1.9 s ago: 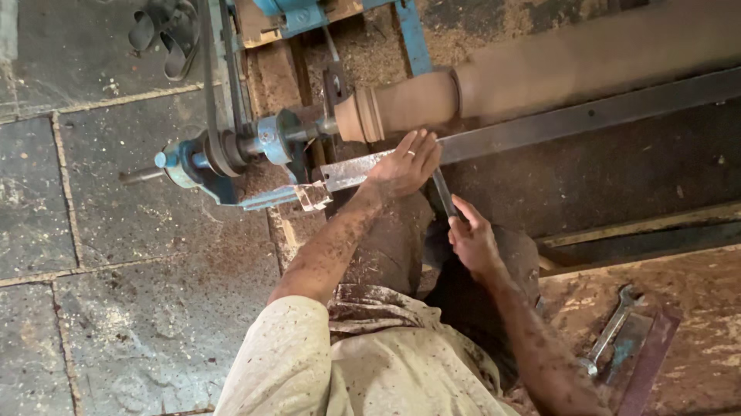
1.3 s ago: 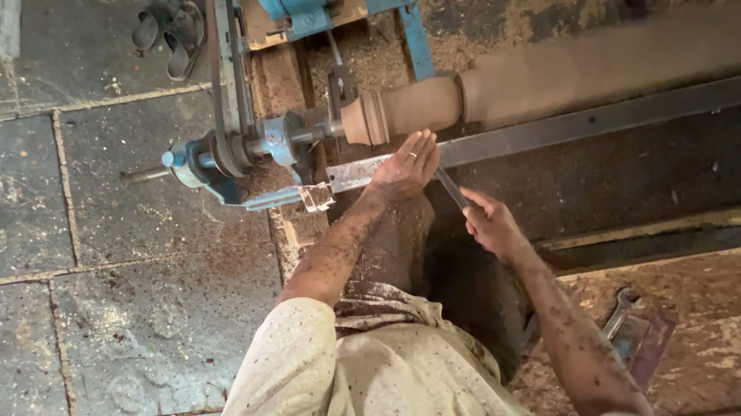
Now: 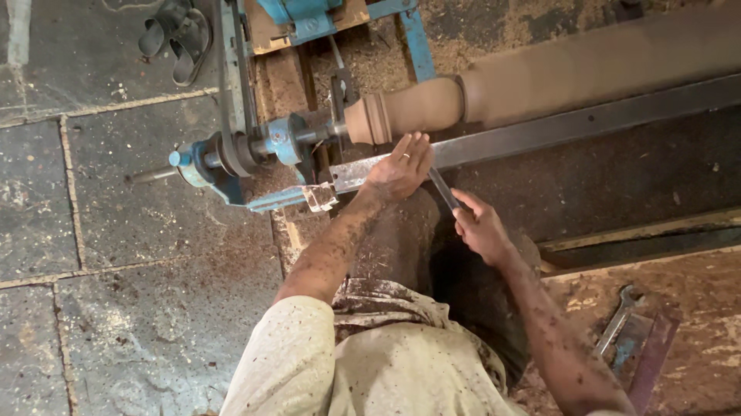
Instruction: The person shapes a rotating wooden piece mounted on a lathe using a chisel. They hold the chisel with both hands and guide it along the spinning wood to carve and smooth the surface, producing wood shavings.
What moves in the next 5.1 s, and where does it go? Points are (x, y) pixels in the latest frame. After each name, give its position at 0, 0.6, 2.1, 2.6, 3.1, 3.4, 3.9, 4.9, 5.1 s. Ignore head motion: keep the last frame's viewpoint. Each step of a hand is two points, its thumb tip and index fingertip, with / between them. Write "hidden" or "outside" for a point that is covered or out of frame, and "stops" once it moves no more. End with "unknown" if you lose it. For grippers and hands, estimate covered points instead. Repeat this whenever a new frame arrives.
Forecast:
long metal chisel: (445, 191) (430, 192) (447, 189) (407, 215) (443, 194) (441, 192) (448, 192) (452, 186) (446, 191)
left hand: (423, 168)/(427, 144) (423, 173)/(439, 148) (420, 188)/(423, 154) (368, 210)/(373, 187) (431, 172)/(453, 152) (428, 174)/(444, 151) (432, 171)/(442, 150) (427, 166)/(429, 144) (432, 169)/(452, 146)
right hand: (456, 212)/(453, 194) (426, 221)/(433, 202) (465, 211)/(463, 191) (420, 231)/(420, 211) (438, 223)/(449, 202) (440, 223)/(447, 202) (452, 223)/(455, 200) (469, 209)/(464, 187) (446, 219)/(452, 196)

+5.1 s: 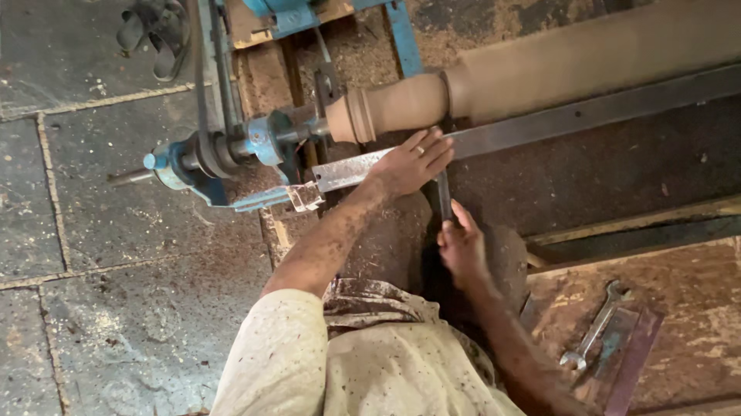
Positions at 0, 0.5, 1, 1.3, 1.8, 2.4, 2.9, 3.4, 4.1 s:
long metal chisel: (443, 193) (446, 195) (450, 197) (452, 194) (457, 190) (457, 187) (433, 191) (439, 193) (440, 190)
left hand: (429, 170)/(449, 148) (436, 170)/(445, 147) (439, 173)/(442, 150) (437, 171)/(437, 148) (434, 170)/(433, 145) (432, 169)/(433, 146) (422, 172)/(434, 146) (423, 169)/(429, 144) (422, 167)/(424, 143)
right hand: (443, 221)/(449, 198) (445, 224)/(450, 202) (456, 227)/(458, 203) (463, 225)/(461, 201) (472, 218)/(468, 196) (476, 209)/(469, 190) (433, 221)/(439, 200) (445, 216)/(445, 194) (450, 213)/(449, 193)

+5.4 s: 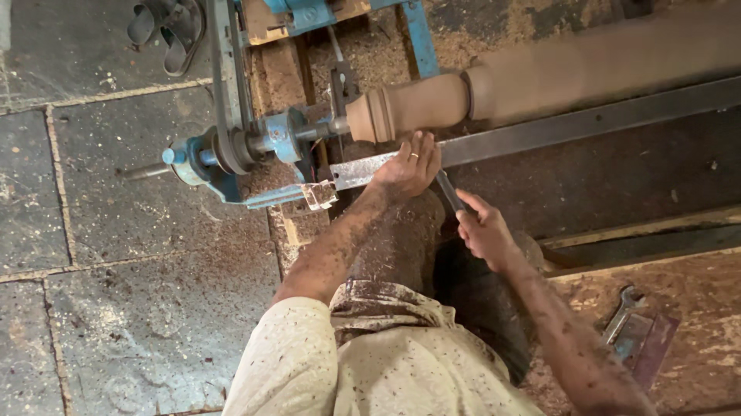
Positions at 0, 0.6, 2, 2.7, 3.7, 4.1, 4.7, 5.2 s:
long metal chisel: (448, 191) (452, 189) (437, 199) (434, 196) (432, 197) (422, 200) (426, 196) (429, 199)
left hand: (430, 167)/(432, 142) (431, 168)/(430, 143) (392, 193)/(408, 163) (413, 178)/(427, 152) (412, 175)/(427, 151) (410, 177)/(420, 153) stops
right hand: (458, 214)/(456, 194) (465, 209)/(459, 189) (445, 225)/(445, 205) (442, 221)/(442, 203) (436, 223)/(438, 205) (425, 227)/(427, 208) (433, 224)/(436, 204) (436, 226)/(437, 207)

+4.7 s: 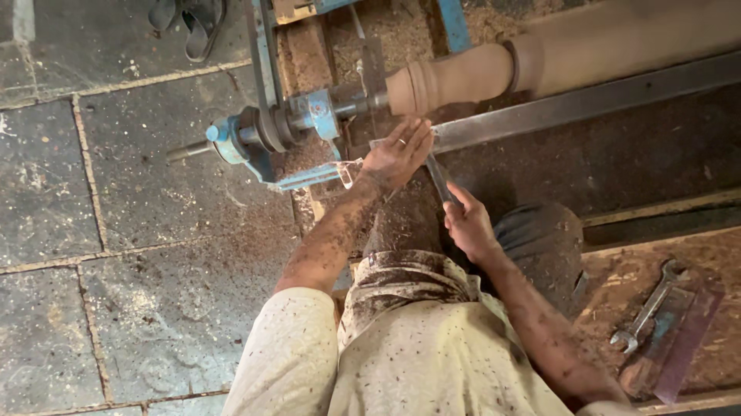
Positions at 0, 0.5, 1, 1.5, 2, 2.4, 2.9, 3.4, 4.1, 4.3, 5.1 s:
left hand: (418, 158)/(429, 132) (422, 158)/(431, 134) (421, 161)/(437, 135) (386, 192)/(379, 158) (424, 164)/(435, 138) (426, 160)/(435, 135) (423, 158)/(434, 133) stops

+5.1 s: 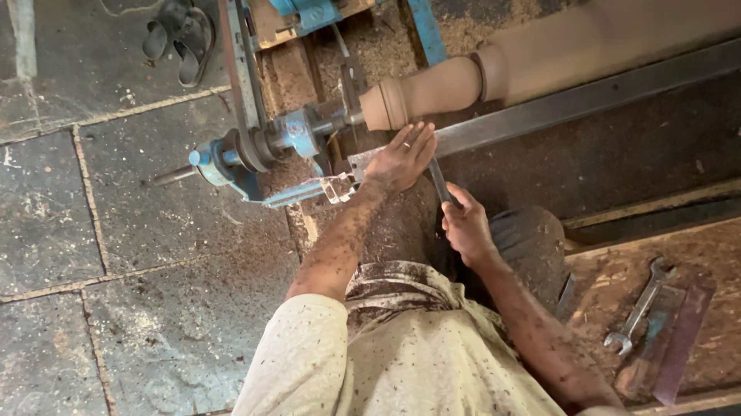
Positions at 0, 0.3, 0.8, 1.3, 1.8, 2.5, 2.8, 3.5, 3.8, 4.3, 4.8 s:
left hand: (422, 161)/(431, 135) (422, 161)/(431, 135) (421, 159)/(437, 134) (426, 167)/(434, 142) (426, 164)/(431, 139) (423, 168)/(437, 142) (424, 164)/(447, 142) (431, 164)/(437, 140) (429, 163)/(437, 139) (428, 159)/(433, 135) (428, 158)/(432, 134)
right hand: (443, 203)/(444, 186) (439, 207)/(441, 190) (428, 205)/(435, 186) (447, 210)/(448, 190) (458, 202)/(456, 183) (436, 213)/(440, 196) (431, 210)/(437, 192) (444, 212)/(448, 192) (446, 209)/(450, 190) (451, 204)/(452, 186) (457, 202)/(454, 184)

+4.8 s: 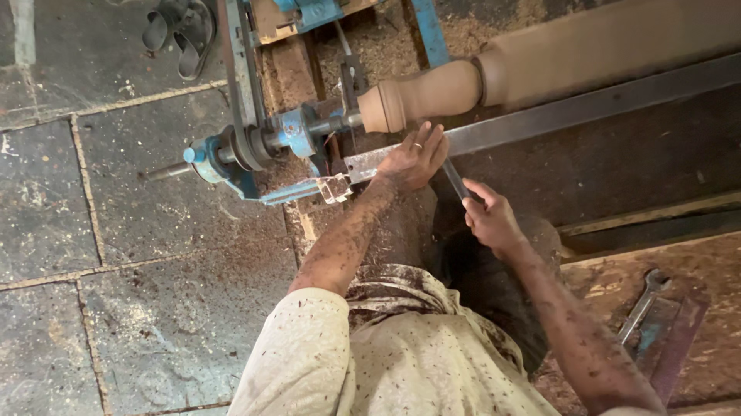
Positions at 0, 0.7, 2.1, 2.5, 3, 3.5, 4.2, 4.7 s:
left hand: (436, 159)/(441, 134) (433, 157)/(438, 136) (441, 167)/(449, 142) (440, 162)/(445, 139) (439, 159)/(440, 138) (449, 165)/(440, 137) (442, 164)/(463, 146) (440, 166)/(454, 145)
right hand: (464, 203)/(462, 185) (471, 196)/(465, 180) (456, 213)/(459, 191) (464, 207)/(463, 187) (472, 203)/(467, 184) (485, 191)/(475, 173) (447, 221)/(455, 201) (450, 220)/(456, 197)

